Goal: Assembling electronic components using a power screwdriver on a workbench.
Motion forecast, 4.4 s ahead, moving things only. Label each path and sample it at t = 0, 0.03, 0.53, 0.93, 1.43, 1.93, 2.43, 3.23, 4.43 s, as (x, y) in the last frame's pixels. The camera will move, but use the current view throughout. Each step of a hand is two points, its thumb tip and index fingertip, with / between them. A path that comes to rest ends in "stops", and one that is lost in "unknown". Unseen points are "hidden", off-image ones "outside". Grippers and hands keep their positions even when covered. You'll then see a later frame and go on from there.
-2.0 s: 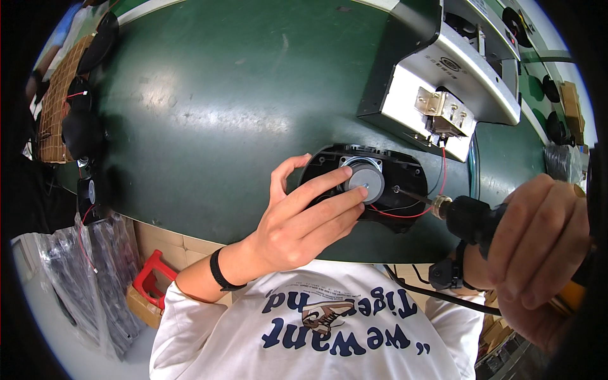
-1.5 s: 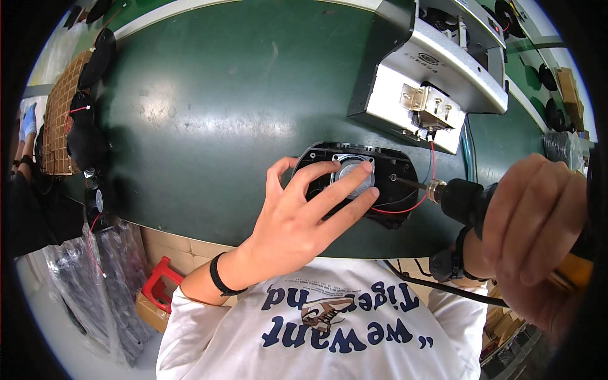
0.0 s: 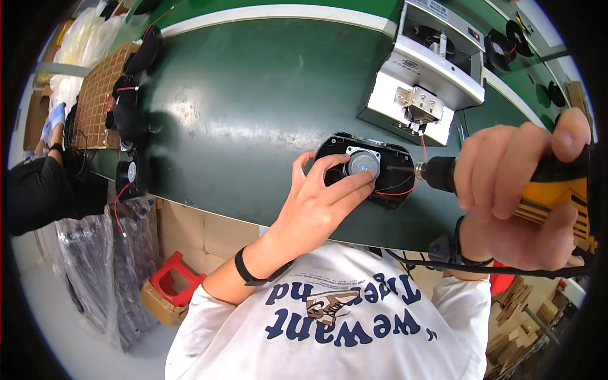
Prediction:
yellow and black power screwdriver: (518, 185) (518, 185) (501, 179) (490, 175) (491, 177) (481, 167) (497, 180) (475, 165) (489, 174)
left hand: (347, 198)/(366, 185) (348, 198)/(366, 185) (358, 206)/(370, 187) (360, 204)/(371, 184) (355, 203)/(367, 185) (362, 201)/(361, 180) (350, 196)/(360, 177) (359, 198)/(367, 188) (365, 181)/(371, 149)
right hand: (559, 253)/(563, 133) (560, 248)/(562, 129) (480, 230)/(507, 191) (498, 210)/(494, 221) (484, 221)/(493, 219) (429, 247)/(470, 208) (465, 232)/(503, 199) (448, 222)/(485, 175) (469, 258)/(500, 202)

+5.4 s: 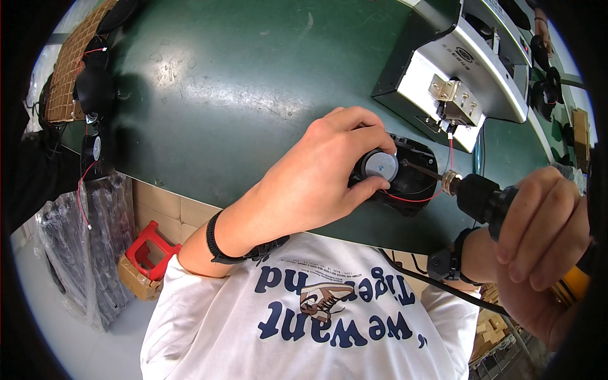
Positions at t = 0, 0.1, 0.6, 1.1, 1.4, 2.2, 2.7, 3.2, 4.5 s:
yellow and black power screwdriver: (534, 237) (535, 239) (538, 238) (533, 243) (531, 240) (505, 211) (498, 207) (494, 204) (470, 209)
left hand: (376, 178)/(387, 149) (375, 180)/(387, 148) (360, 211)/(368, 180) (358, 199)/(365, 190) (361, 205)/(370, 197) (372, 204)/(381, 192) (374, 205)/(383, 192) (375, 206)/(384, 190) (378, 204)/(386, 188)
right hand: (490, 308)/(537, 272) (490, 310)/(536, 275) (516, 306)/(525, 284) (518, 312)/(536, 278) (569, 285)/(556, 257) (504, 319)/(582, 191) (482, 332)/(562, 188) (488, 317)/(559, 181) (471, 292)/(517, 151)

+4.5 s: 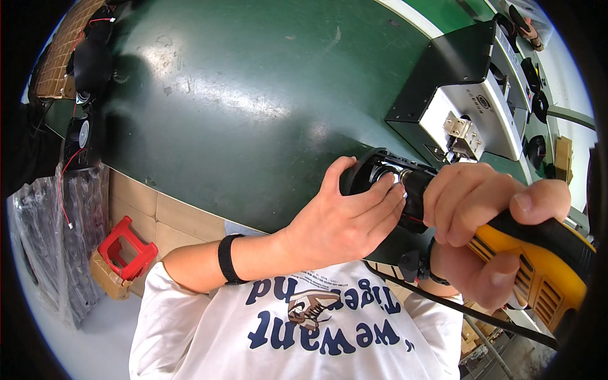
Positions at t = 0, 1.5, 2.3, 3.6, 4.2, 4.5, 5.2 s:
yellow and black power screwdriver: (494, 237) (562, 220) (531, 272) hidden (500, 259) (500, 259) (493, 273)
black plastic housing with speaker: (389, 187) (411, 196) (408, 190) (409, 189) hidden hidden (407, 187)
left hand: (379, 222)/(386, 206) (357, 216)/(392, 190) (362, 211)/(386, 194) (365, 212)/(385, 195) unknown

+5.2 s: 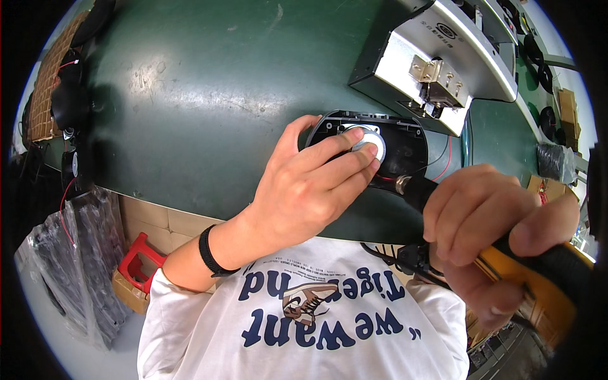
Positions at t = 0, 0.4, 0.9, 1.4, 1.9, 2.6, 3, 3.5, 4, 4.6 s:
yellow and black power screwdriver: (494, 252) (491, 247) (484, 248) (551, 301) (488, 196) (476, 162) (517, 187) (509, 193) (509, 203) (518, 214)
black plastic housing with speaker: (367, 149) (366, 148) (367, 150) (351, 157) outside hidden hidden hidden hidden hidden
black plastic housing with speaker: (76, 166) (76, 166) (76, 166) (76, 166) (76, 166) (75, 143) (75, 130) (83, 141) (105, 169) (344, 133)
left hand: (351, 185)/(365, 169) (350, 186)/(364, 166) (354, 182)/(366, 169) (337, 191)/(357, 166) outside outside (85, 130)/(57, 129) (75, 150)/(44, 132) (122, 193)/(70, 161) (349, 189)/(355, 67)
right hand: (479, 338)/(531, 238) (462, 337)/(526, 227) (464, 327)/(512, 225) (514, 333)/(558, 248) (441, 216)/(455, 166) (442, 202)/(479, 145) (490, 184)/(496, 140) (480, 180)/(495, 146) (477, 201)/(490, 153) (487, 206)/(497, 156)

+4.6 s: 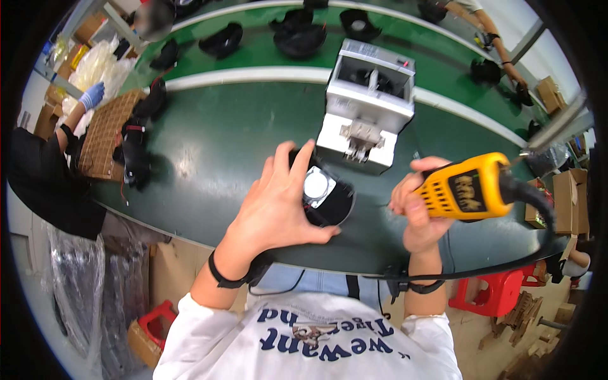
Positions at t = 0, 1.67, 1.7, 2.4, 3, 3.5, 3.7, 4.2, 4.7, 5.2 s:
yellow and black power screwdriver: (451, 192) (437, 188) (436, 188) (415, 183) (408, 174) (407, 175) (409, 176) (408, 176) (408, 178) (410, 181)
black plastic housing with speaker: (318, 188) (335, 216) (334, 215) (332, 215) (332, 219) stops
left hand: (325, 226)/(309, 142) (316, 229)/(323, 212) (317, 228)/(324, 211) (316, 227)/(318, 221) (312, 233)/(312, 216) (308, 235)/(313, 214) (312, 229)/(332, 211) (312, 228)/(334, 211) (309, 231)/(334, 211) (306, 230)/(334, 211)
right hand: (406, 194)/(415, 161) (436, 230)/(444, 159) (437, 229)/(445, 160) (414, 233)/(424, 154) (392, 226)/(416, 154) (391, 231)/(415, 155) (397, 233)/(417, 155) (395, 233)/(416, 155) (393, 238)/(416, 156) (385, 243)/(411, 160)

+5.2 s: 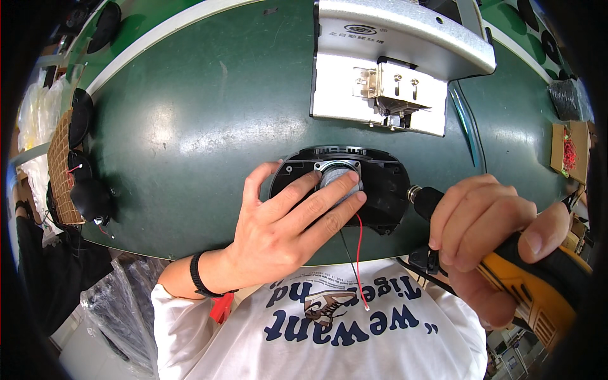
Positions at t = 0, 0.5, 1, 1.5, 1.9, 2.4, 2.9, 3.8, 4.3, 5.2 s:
left hand: (317, 221)/(353, 197) (321, 226)/(342, 205) (323, 231)/(326, 211) (321, 231)/(326, 210) (323, 227)/(323, 211) (316, 221)/(350, 196) (314, 224)/(351, 193) (313, 225)/(346, 189) (317, 219)/(351, 195) (320, 228)/(319, 213)
right hand: (446, 342)/(527, 242) (451, 352)/(533, 243) (450, 346)/(526, 241) (449, 347)/(524, 245) (454, 349)/(528, 240) (465, 346)/(523, 241) (460, 347)/(521, 243) (458, 347)/(522, 246) stops

